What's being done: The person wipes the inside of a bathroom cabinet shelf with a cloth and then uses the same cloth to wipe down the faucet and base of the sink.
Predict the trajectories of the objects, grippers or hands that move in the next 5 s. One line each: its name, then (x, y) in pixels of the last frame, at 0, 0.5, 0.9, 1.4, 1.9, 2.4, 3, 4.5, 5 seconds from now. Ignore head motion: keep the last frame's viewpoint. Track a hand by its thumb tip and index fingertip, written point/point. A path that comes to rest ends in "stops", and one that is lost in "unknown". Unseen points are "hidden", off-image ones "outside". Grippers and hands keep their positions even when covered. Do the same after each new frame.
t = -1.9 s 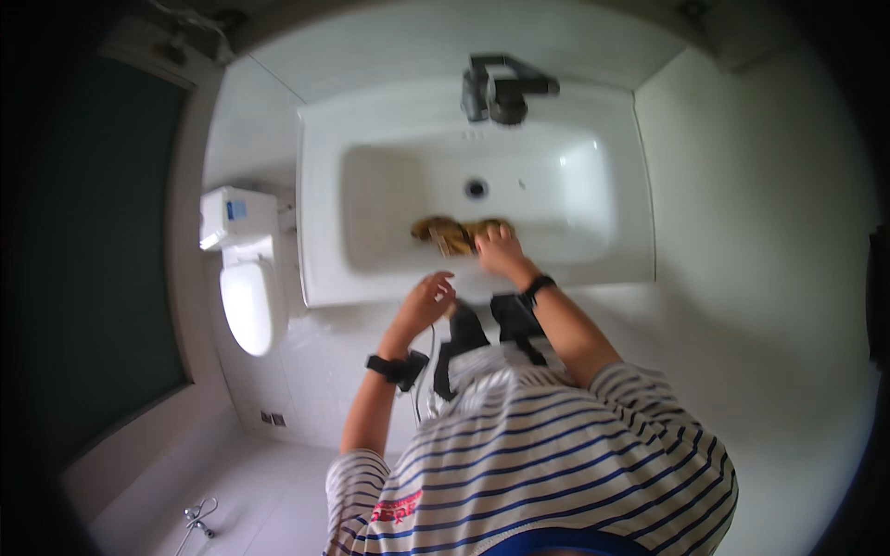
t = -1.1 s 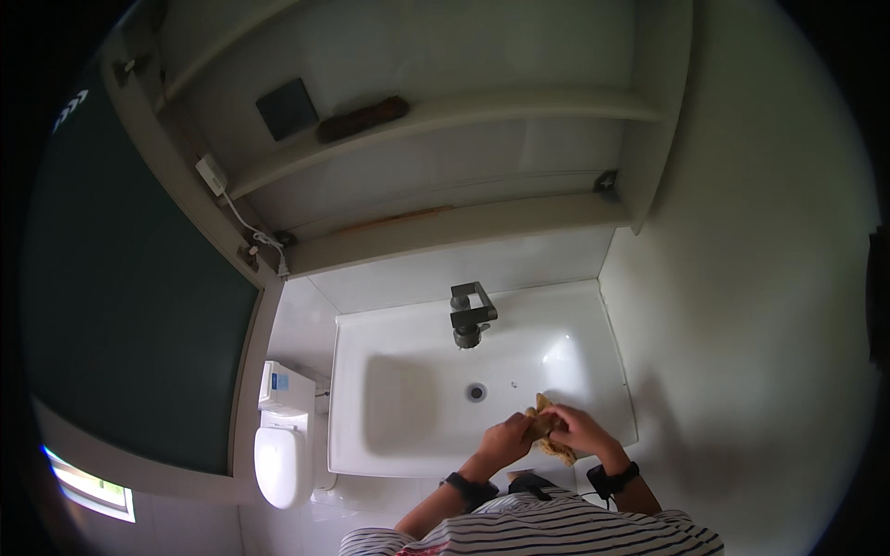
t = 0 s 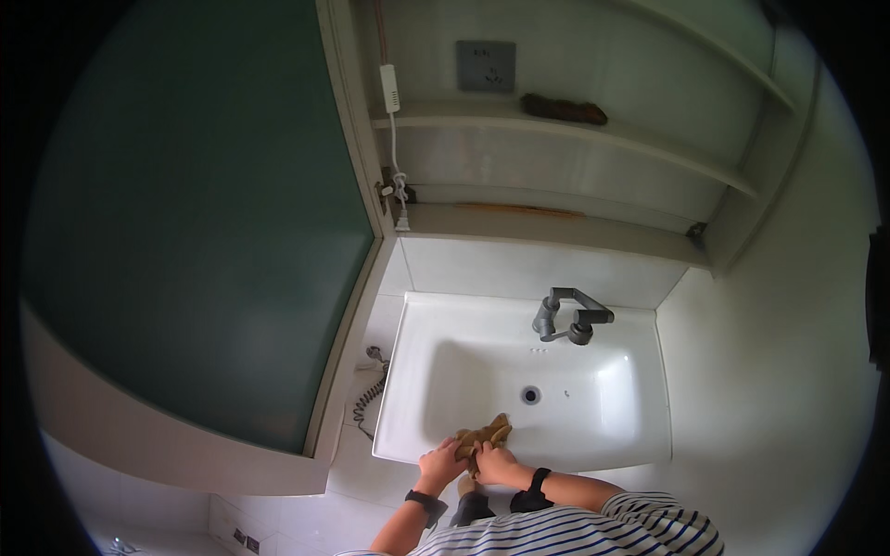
yellow-brown cloth: (481, 438) (534, 439) (566, 443) (496, 441) (545, 448) (563, 405) (573, 352) (564, 400) (552, 403)
left hand: (467, 463)/(459, 442) (524, 473)/(532, 450) (557, 467)/(553, 451) (487, 458)/(470, 442) (548, 471)/(537, 450) (531, 404)/(540, 384) (559, 357)/(550, 317) (559, 365)/(558, 347) (550, 369)/(556, 345)
right hand: (476, 474)/(478, 441) (552, 469)/(554, 452) (570, 476)/(576, 457) (504, 476)/(495, 447) (573, 474)/(563, 459) (596, 389)/(598, 371) (586, 358)/(587, 340) (579, 423)/(580, 406) (571, 428)/(570, 409)

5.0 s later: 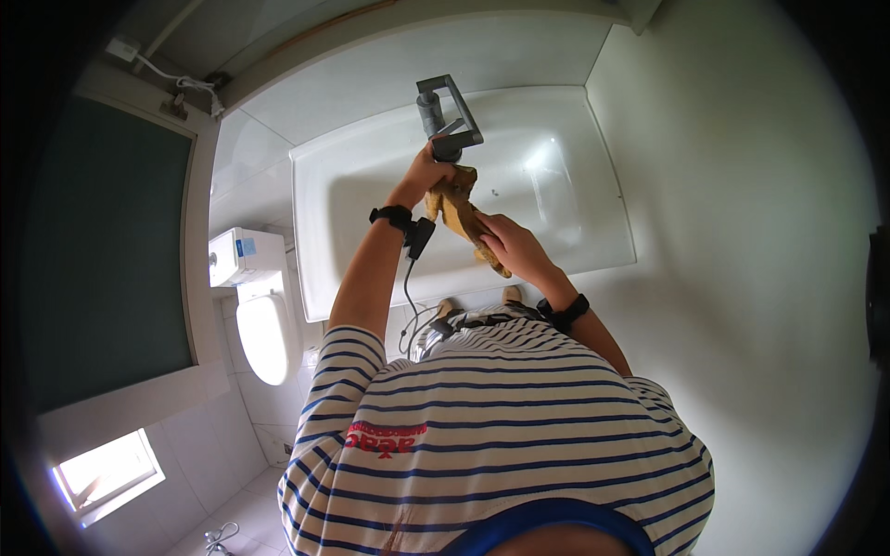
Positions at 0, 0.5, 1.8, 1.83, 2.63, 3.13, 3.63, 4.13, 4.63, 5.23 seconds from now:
yellow-brown cloth: (460, 210) (484, 223) (488, 175) (485, 175) (469, 200) (473, 204) (471, 213) (468, 196) (469, 210) (467, 203)
left hand: (451, 172)/(453, 143) (459, 199)/(456, 171) (454, 183)/(456, 160) (453, 185)/(456, 160) (455, 182)/(447, 168) (452, 192)/(442, 174) (467, 170)/(444, 149) (468, 146)/(447, 140) (464, 162)/(436, 142) (469, 149)/(452, 145)
right hand: (485, 236)/(479, 213) (520, 225)/(517, 204) (485, 152)/(480, 125) (479, 147)/(474, 120) (472, 153)/(467, 135) (485, 172)/(478, 159) (487, 201)/(481, 193) (496, 193)/(490, 184) (495, 196)/(489, 188) (490, 197)/(484, 190)

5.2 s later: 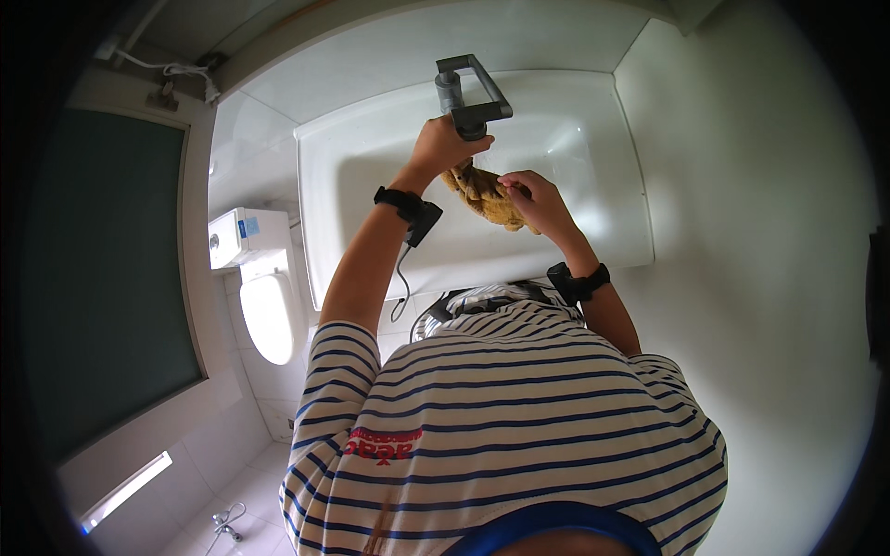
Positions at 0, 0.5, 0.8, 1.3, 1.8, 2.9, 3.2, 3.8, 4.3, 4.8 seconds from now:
left hand: (490, 138)/(472, 132) (482, 148)/(474, 124) (467, 171)/(457, 144) (472, 146)/(464, 124) (491, 141)/(476, 127) (488, 148)/(493, 122) (493, 141)/(487, 116) (481, 140)/(482, 112) (490, 143)/(487, 128) (495, 130)/(477, 126)
right hand: (511, 189)/(504, 181) (515, 194)/(510, 184) (521, 204)/(520, 185) (513, 209)/(507, 189) (513, 211)/(506, 194) (495, 172)/(485, 156) (505, 184)/(495, 164) (514, 193)/(504, 175) (503, 200)/(494, 182) (501, 199)/(493, 182)

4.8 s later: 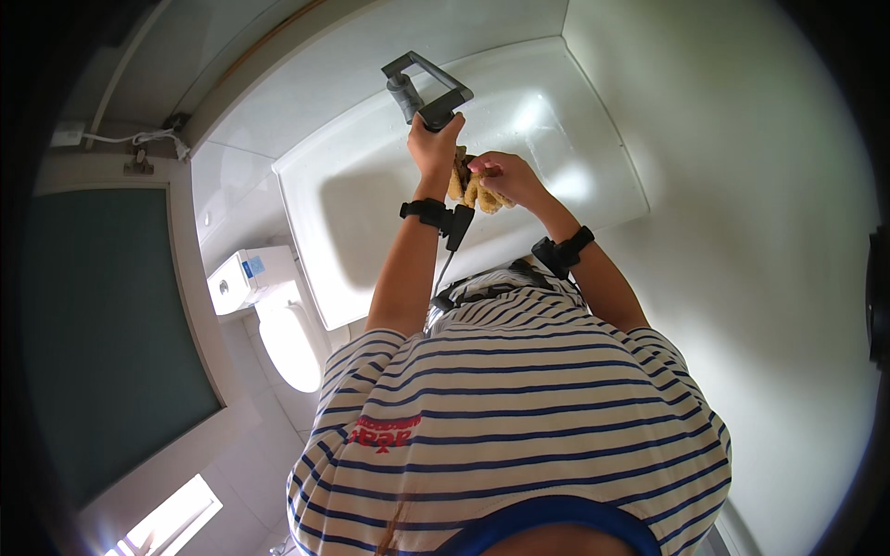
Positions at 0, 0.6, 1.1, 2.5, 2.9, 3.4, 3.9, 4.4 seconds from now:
yellow-brown cloth: (473, 186) (458, 188) (462, 190) (453, 181) (445, 177) (462, 153) (464, 158) (445, 187)
left hand: (460, 116)/(442, 116) (441, 136)/(439, 125) (459, 140)/(438, 118) (430, 164)/(421, 145) (436, 191)/(425, 177) (468, 178)/(447, 147) (462, 163)/(442, 159) (460, 164)/(436, 150)
right hand: (484, 182)/(472, 167) (484, 183)/(472, 170) (489, 186)/(476, 172) (454, 158)/(446, 146) (435, 135)/(429, 141) (460, 118)/(468, 123) (473, 156)/(470, 129) (460, 164)/(455, 160)

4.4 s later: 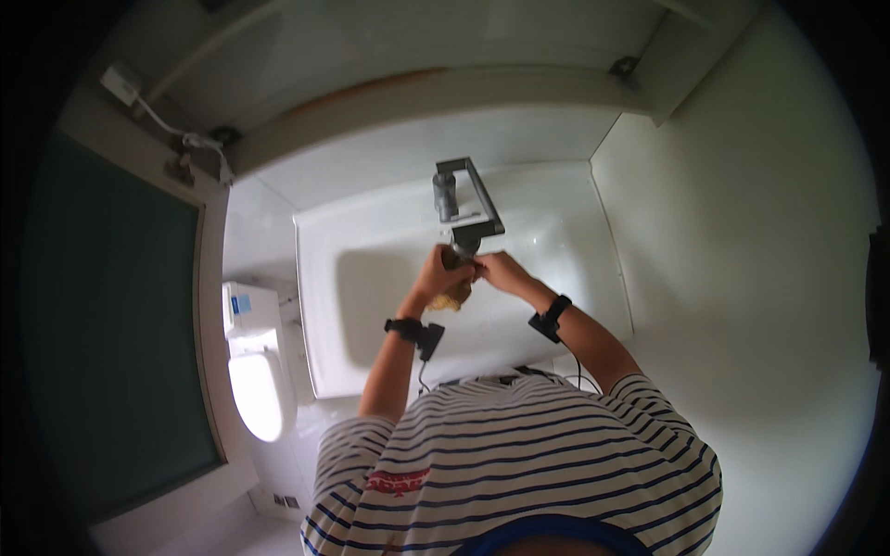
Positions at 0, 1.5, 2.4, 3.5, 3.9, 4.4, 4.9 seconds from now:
yellow-brown cloth: (455, 289) (472, 267) (457, 271) (462, 277) (457, 268) (472, 282) (470, 270)
left hand: (474, 271)/(452, 251) (447, 266)/(462, 253) (455, 312)/(418, 277) (460, 292)/(448, 280) (461, 281)/(448, 272) (474, 294)/(462, 281) (468, 284)/(454, 266)
right hand: (473, 270)/(469, 266) (464, 297)/(477, 250) (473, 262)/(466, 245) (449, 259)/(445, 234) (447, 254)/(451, 229) (454, 262)/(457, 251) (485, 254)/(479, 242)

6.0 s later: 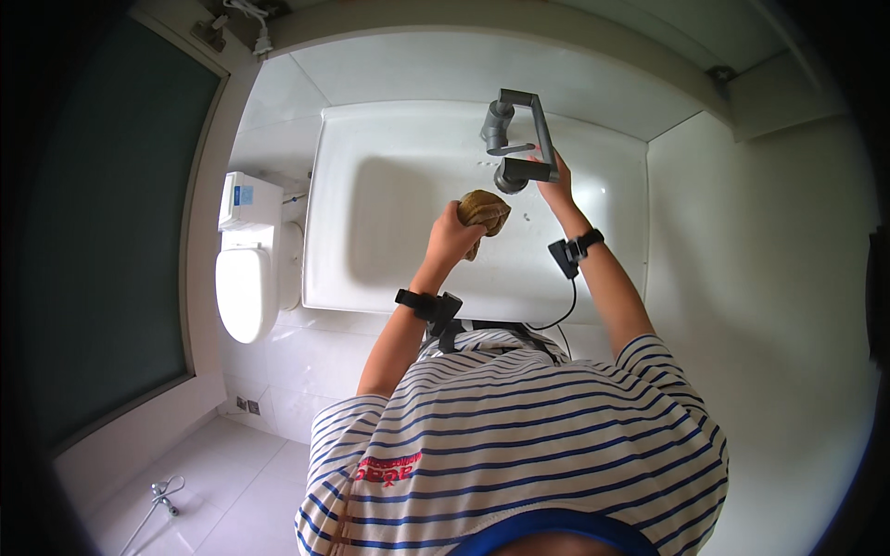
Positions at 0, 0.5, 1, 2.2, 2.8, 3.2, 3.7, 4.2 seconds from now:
yellow-brown cloth: (484, 213) (506, 241) (511, 244) (509, 242) (476, 227) (482, 230) (447, 234) (442, 234)
left hand: (482, 227)/(466, 212) (494, 248)/(504, 229) (499, 261)/(498, 237) (499, 276)/(495, 269) (478, 259)/(479, 251) (472, 264)/(463, 251) (452, 267)/(453, 271) (446, 268)/(443, 269)
right hand: (528, 156)/(538, 142) (510, 208)/(497, 217) (524, 222)/(518, 224) (500, 223)/(498, 231) (473, 200)/(475, 205) (483, 199)/(475, 209) (443, 198)/(444, 210) (436, 195)/(435, 207)

